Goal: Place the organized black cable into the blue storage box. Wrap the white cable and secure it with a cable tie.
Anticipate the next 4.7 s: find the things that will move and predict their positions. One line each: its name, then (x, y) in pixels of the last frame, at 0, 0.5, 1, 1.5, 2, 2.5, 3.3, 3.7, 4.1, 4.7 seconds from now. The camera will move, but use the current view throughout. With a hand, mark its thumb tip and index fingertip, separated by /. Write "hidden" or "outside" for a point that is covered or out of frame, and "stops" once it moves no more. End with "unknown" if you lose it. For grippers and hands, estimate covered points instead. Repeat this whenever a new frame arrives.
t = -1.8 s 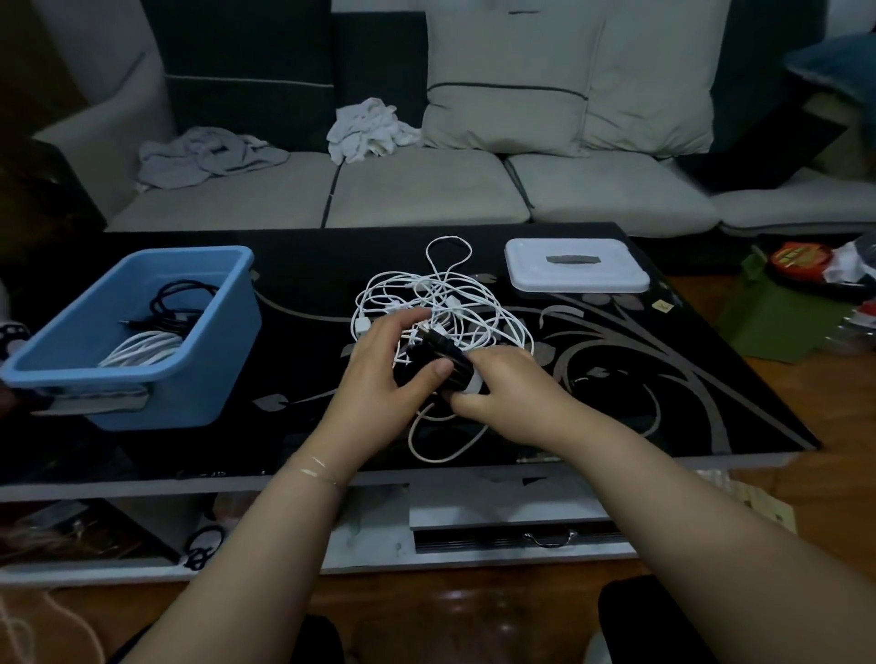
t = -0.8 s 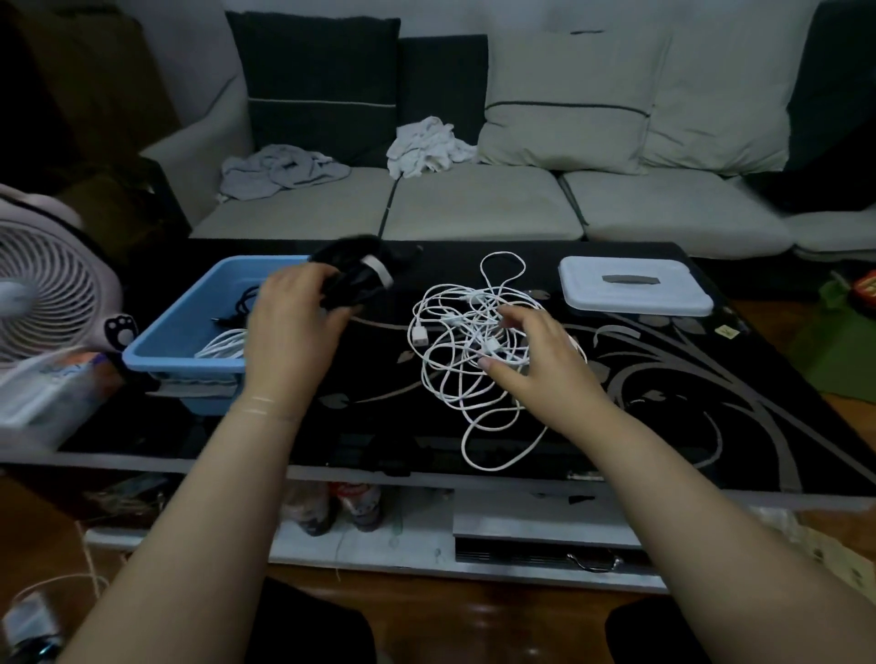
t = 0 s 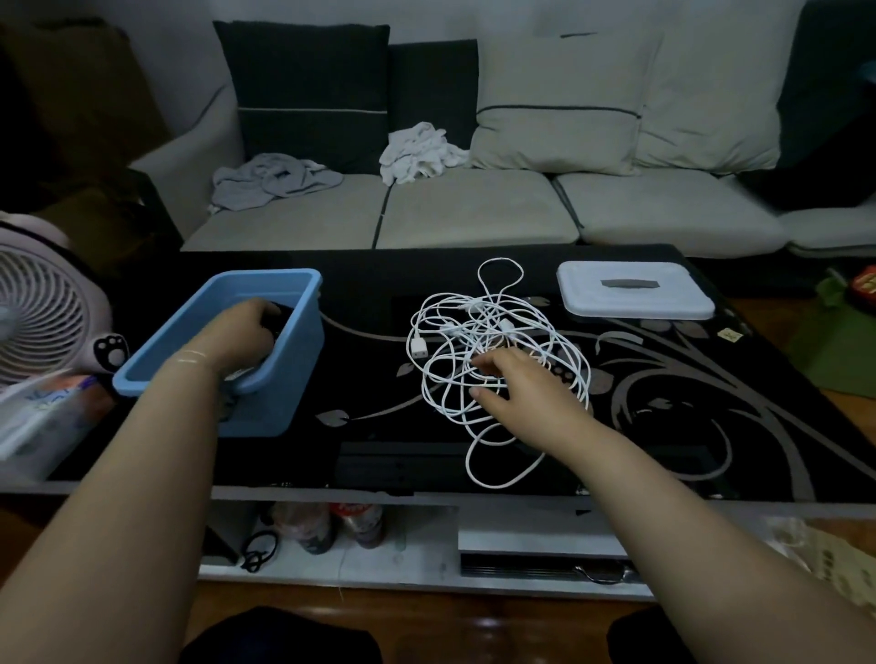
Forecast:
white power cord with plug: (493, 363) (501, 371) (509, 375) (508, 374) (505, 362) (511, 347) (515, 386) (518, 386) (534, 381) (566, 391)
tangled thin white cable: (479, 326) (479, 326) (479, 326) (497, 330) (510, 325) (505, 333) (519, 323) stops
left hand: (264, 335)/(281, 320) (484, 384)/(470, 373) (493, 407)/(472, 411) (469, 364)/(465, 371) (484, 371)/(484, 315) (423, 306)/(442, 317) (513, 322)/(538, 351) (473, 303)/(513, 316) (502, 315)/(529, 322) (548, 367)/(539, 405)
right hand: (471, 384)/(472, 355) (531, 396)/(508, 381) (544, 397)/(544, 387) (525, 391)/(521, 366) (498, 354)/(496, 354) (576, 310)/(595, 356) (531, 360)/(537, 402) (509, 407)/(521, 429) (508, 409)/(508, 414) (539, 391)/(577, 406)

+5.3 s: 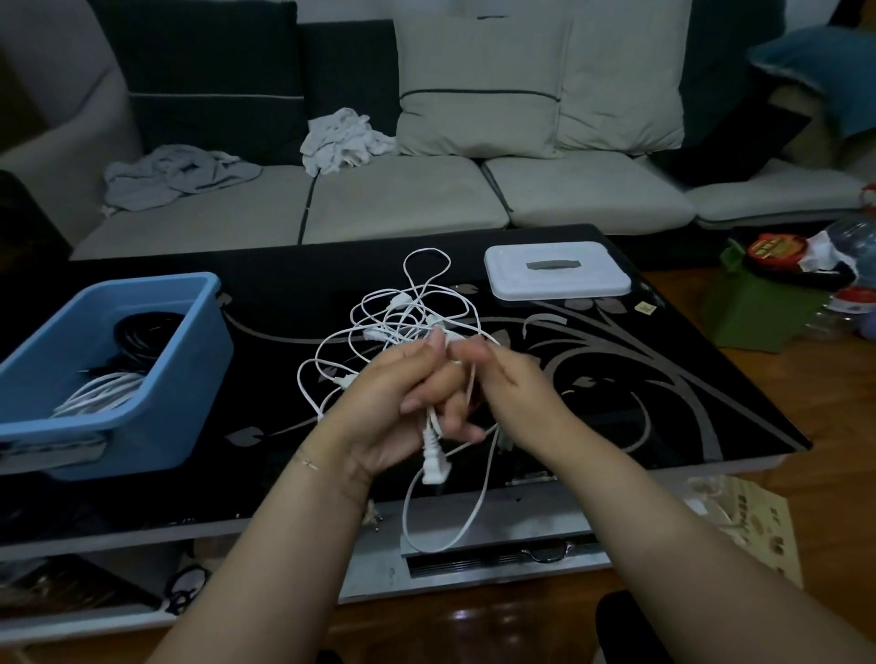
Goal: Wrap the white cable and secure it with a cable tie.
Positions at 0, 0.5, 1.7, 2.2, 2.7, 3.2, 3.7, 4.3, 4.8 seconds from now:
white power cord with plug: (441, 411) (413, 378) (439, 398) (454, 392) (445, 409) (393, 382) (395, 389) (448, 396) (429, 404)
left hand: (449, 327)/(494, 354) (400, 311)/(428, 330) (438, 364)/(425, 382) (448, 362)/(430, 394) (437, 323)/(461, 364) (357, 294)/(401, 287) (394, 316)/(403, 343) (444, 350)/(431, 410) (417, 323)/(459, 323)
right hand: (462, 341)/(453, 380) (477, 331)/(475, 368) (435, 408)/(449, 417) (446, 396)/(470, 398) (465, 336)/(466, 368) (410, 400)/(399, 396) (407, 421)/(404, 420) (443, 361)/(479, 390) (439, 364)/(438, 390)

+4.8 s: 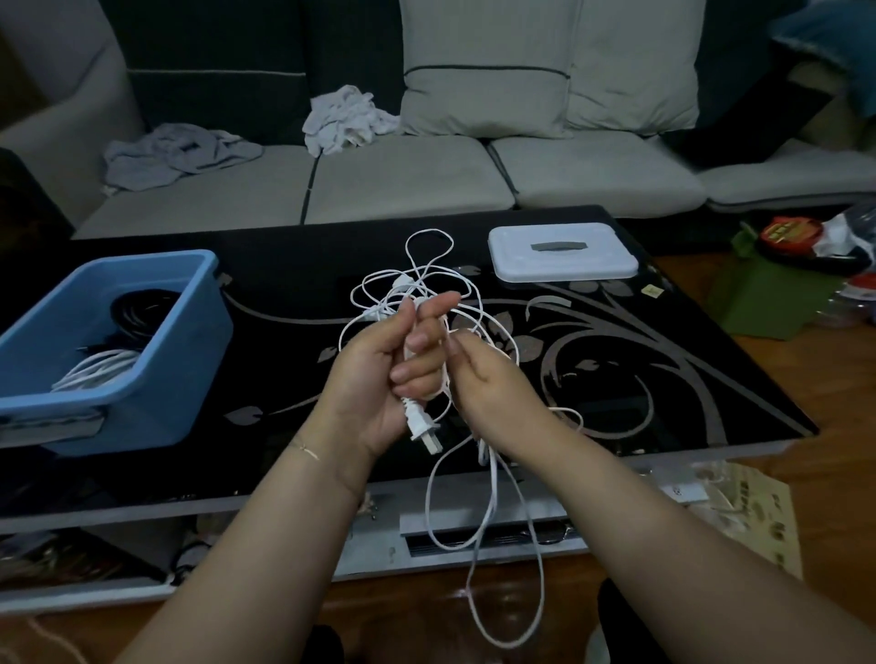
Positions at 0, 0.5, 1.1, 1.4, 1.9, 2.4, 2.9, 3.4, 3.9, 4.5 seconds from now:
white power cord with plug: (427, 383) (388, 362) (417, 332) (450, 385) (432, 381) (425, 392) (407, 373) (424, 352) (426, 379) (429, 362)
left hand: (415, 300)/(458, 300) (362, 277)/(401, 279) (431, 328)/(444, 335) (447, 330)/(435, 391) (440, 333)/(413, 395) (428, 318)/(482, 340) (383, 299)/(415, 295) (434, 345)/(428, 350) (447, 390)/(414, 404) (442, 341)/(464, 365)
right hand: (438, 342)/(437, 369) (406, 401)/(419, 412) (401, 421)/(409, 426) (427, 371)/(435, 395) (424, 357)/(461, 387) (456, 327)/(440, 358) (416, 408)/(409, 398) (429, 418)/(429, 411) (449, 377)/(463, 387) (457, 326)/(452, 361)

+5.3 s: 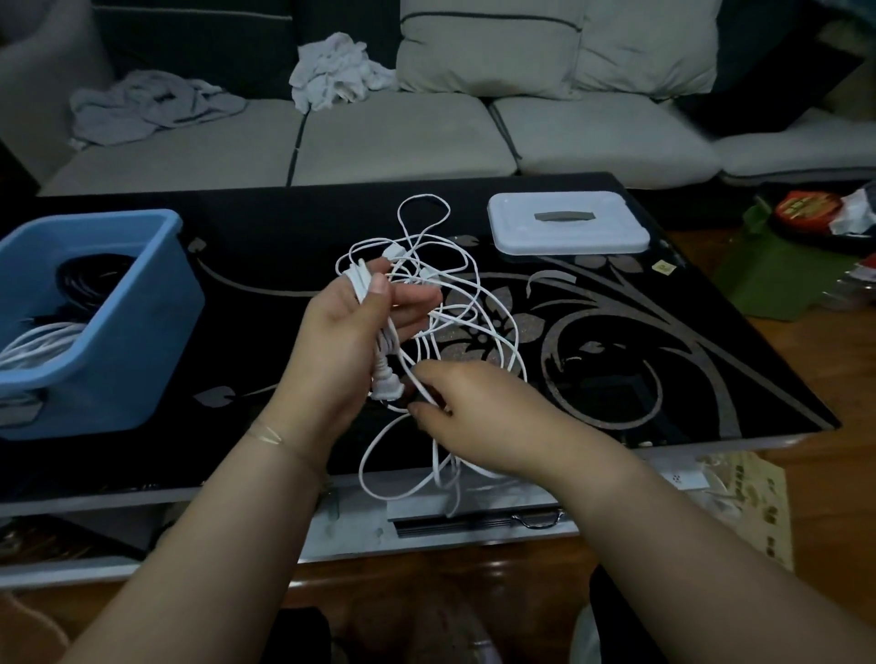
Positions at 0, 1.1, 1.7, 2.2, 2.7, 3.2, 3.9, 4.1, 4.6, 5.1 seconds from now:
white power cord with plug: (378, 329) (418, 358) (397, 353) (372, 325) (424, 343) (424, 370) (406, 350) (386, 352) (393, 305) (421, 341)
left hand: (384, 275)/(422, 272) (445, 355)/(449, 389) (379, 276)/(421, 280) (380, 277)/(405, 284) (466, 332)/(435, 374) (466, 383)/(458, 412) (389, 284)/(448, 295) (368, 276)/(410, 275) (425, 306)/(422, 285) (484, 380)/(431, 375)
right hand: (404, 399)/(414, 396) (433, 340)/(453, 366) (413, 384)/(396, 354) (403, 414)/(401, 398) (427, 374)/(425, 374) (431, 357)/(453, 385) (439, 351)/(425, 355) (420, 410)/(417, 399) (407, 397)/(399, 387) (450, 406)/(444, 399)

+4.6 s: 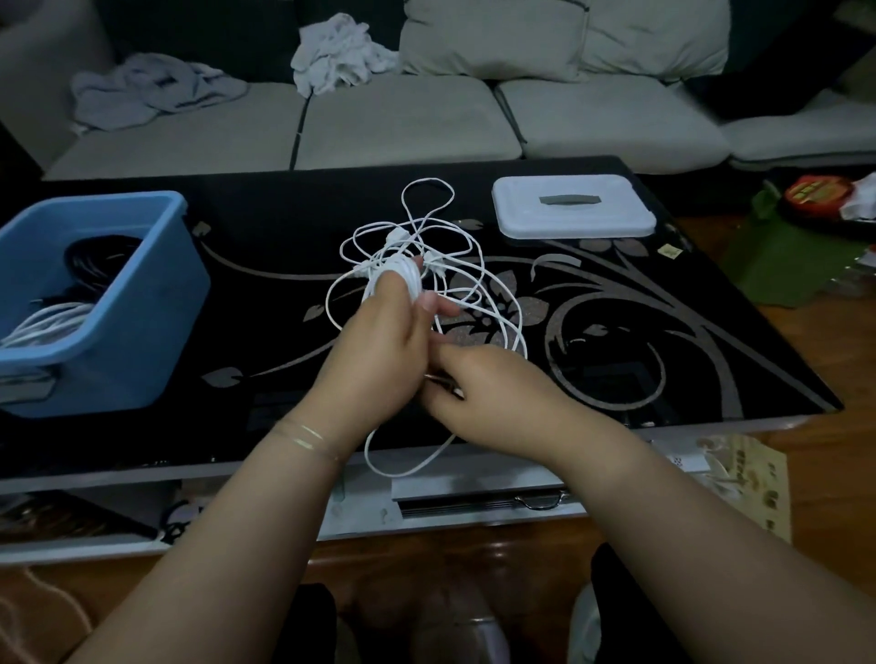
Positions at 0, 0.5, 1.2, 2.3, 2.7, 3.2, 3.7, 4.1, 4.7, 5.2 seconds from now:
white power cord with plug: (398, 285) (426, 320) (442, 334) (432, 324) (420, 308) (384, 306) (334, 306) (353, 301) (360, 283) (375, 308)
left hand: (430, 285)/(427, 265) (489, 357)/(436, 355) (462, 331)/(423, 362) (405, 255)/(478, 273) (392, 246)/(435, 244) (369, 235)/(364, 307) (276, 241)/(300, 285) (327, 215)/(346, 277) (292, 202)/(318, 270) (341, 217)/(386, 291)
right hand: (413, 376)/(404, 366) (454, 385)/(449, 378) (461, 342)/(453, 313) (456, 296)/(460, 307) (459, 285)/(473, 290) (497, 251)/(488, 270) (472, 254)/(441, 269) (510, 287)/(489, 277) (408, 302)/(394, 323) (487, 285)/(471, 292)

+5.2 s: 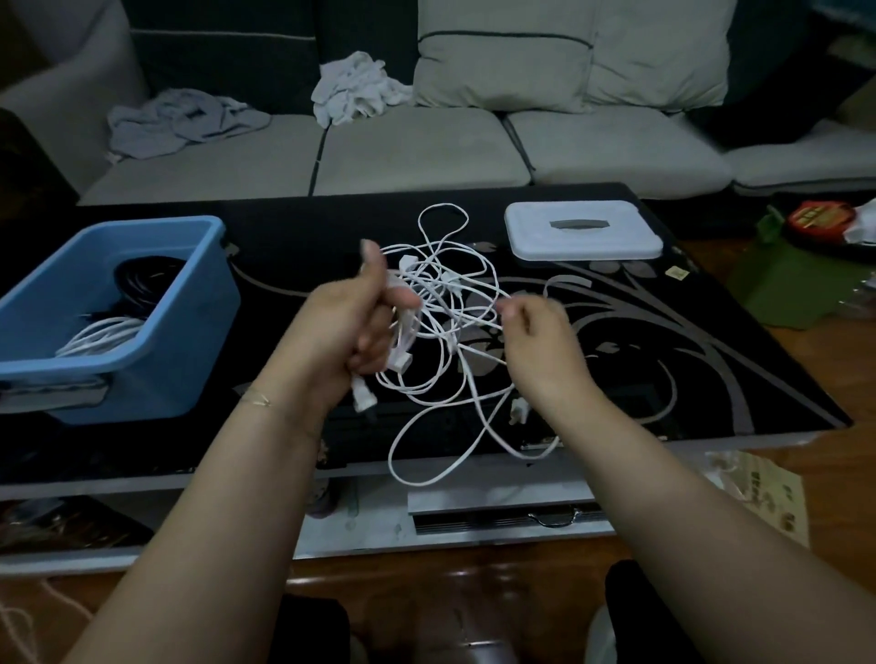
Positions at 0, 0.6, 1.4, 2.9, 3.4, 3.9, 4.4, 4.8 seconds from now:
white power cord with plug: (402, 323) (447, 325) (393, 313) (434, 333) (401, 310) (436, 318) (395, 320) (417, 311)
left hand: (378, 240)/(415, 307) (445, 268)/(498, 329) (405, 260)/(417, 301) (421, 262)/(485, 271) (423, 259)/(443, 256) (469, 300)/(447, 336) (416, 299)/(414, 273) (441, 321)/(451, 300)
right hand: (505, 303)/(490, 309) (476, 315)/(454, 324) (422, 375)/(426, 389) (457, 312)/(468, 360) (421, 368)/(428, 381) (435, 381)/(469, 394) (448, 383)/(488, 392) (451, 370)/(471, 377)

